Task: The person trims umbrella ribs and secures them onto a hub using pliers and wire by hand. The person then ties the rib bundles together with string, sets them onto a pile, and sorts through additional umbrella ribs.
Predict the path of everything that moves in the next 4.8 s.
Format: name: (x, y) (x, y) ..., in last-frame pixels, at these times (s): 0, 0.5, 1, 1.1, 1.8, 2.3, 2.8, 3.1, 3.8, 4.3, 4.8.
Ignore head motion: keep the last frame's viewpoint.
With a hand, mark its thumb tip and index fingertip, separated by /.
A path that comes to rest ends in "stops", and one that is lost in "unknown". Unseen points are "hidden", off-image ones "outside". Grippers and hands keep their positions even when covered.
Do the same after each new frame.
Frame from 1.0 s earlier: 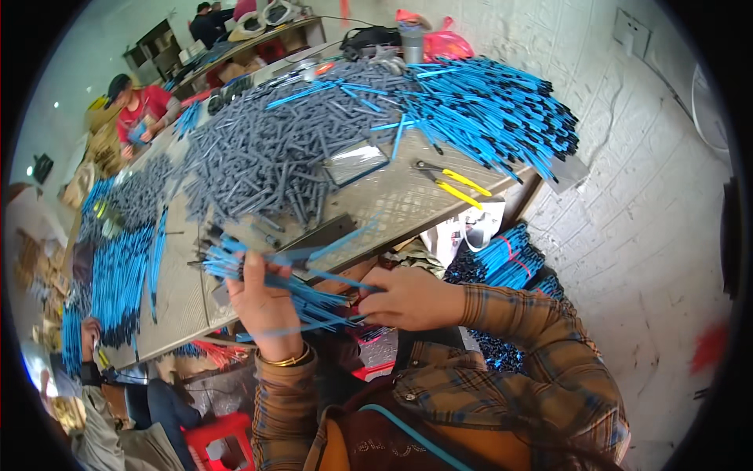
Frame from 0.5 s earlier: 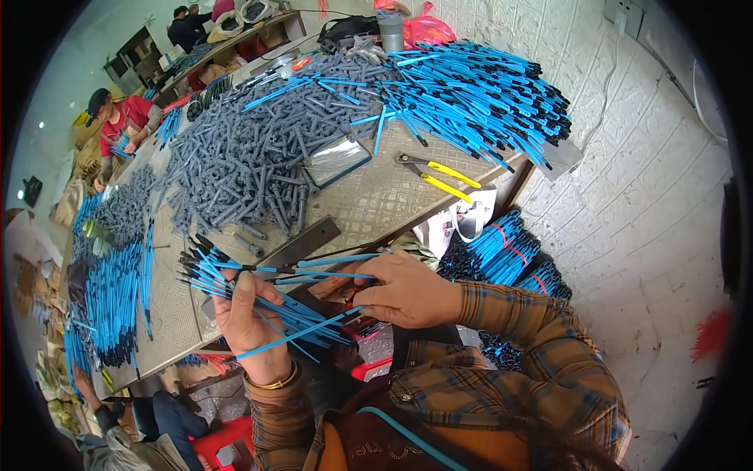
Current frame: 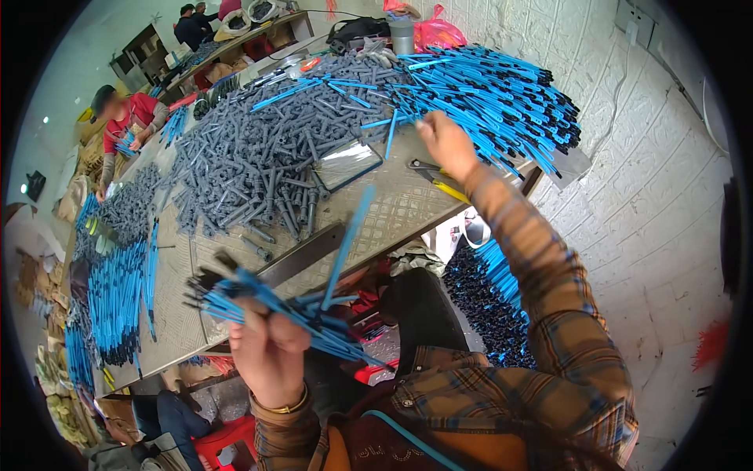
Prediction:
bundle of blue umbrella ribs: (280, 312) (272, 302) (260, 293) (262, 297) (252, 325) (252, 394) (253, 425) (258, 435) (249, 328) (261, 310) (263, 303)
blue folding umbrella rib: hidden (411, 106) (304, 262) (305, 259) (273, 312) hidden hidden hidden hidden hidden hidden
left hand: (248, 311)/(255, 317) (271, 299)/(273, 274) (253, 270)/(241, 261) (257, 271)/(245, 262) (227, 319)/(222, 306) (242, 410)/(252, 390) (250, 403)/(258, 384) (259, 399)/(265, 380) (271, 349)/(273, 327) (276, 329)/(274, 313) (275, 311)/(274, 294)
right hand: (419, 126)/(428, 124) (434, 158)/(430, 154) (394, 316)/(394, 308) (392, 316)/(393, 310) (366, 337)/(353, 313) (327, 388)/(284, 338) (330, 404)/(278, 349) (342, 402)/(291, 358) (280, 209)/(274, 196) (349, 164)/(351, 159) (341, 162)/(344, 159)

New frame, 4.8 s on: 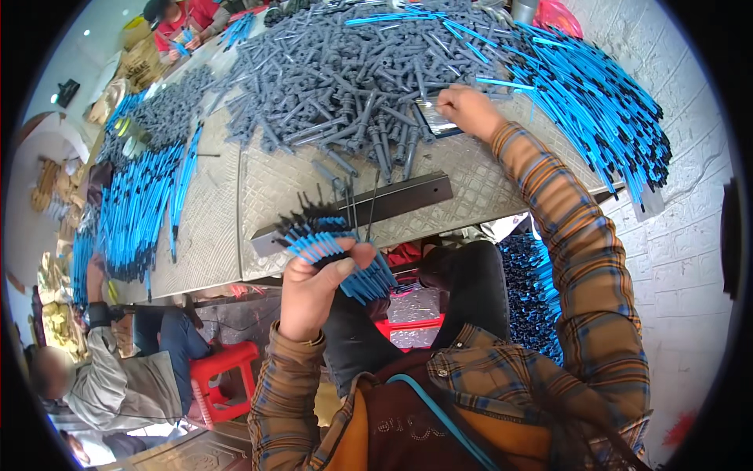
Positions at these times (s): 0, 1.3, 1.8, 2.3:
right hand: (443, 107)/(447, 105) (386, 226)/(360, 214) (391, 227)/(365, 214) (394, 228)/(362, 219)

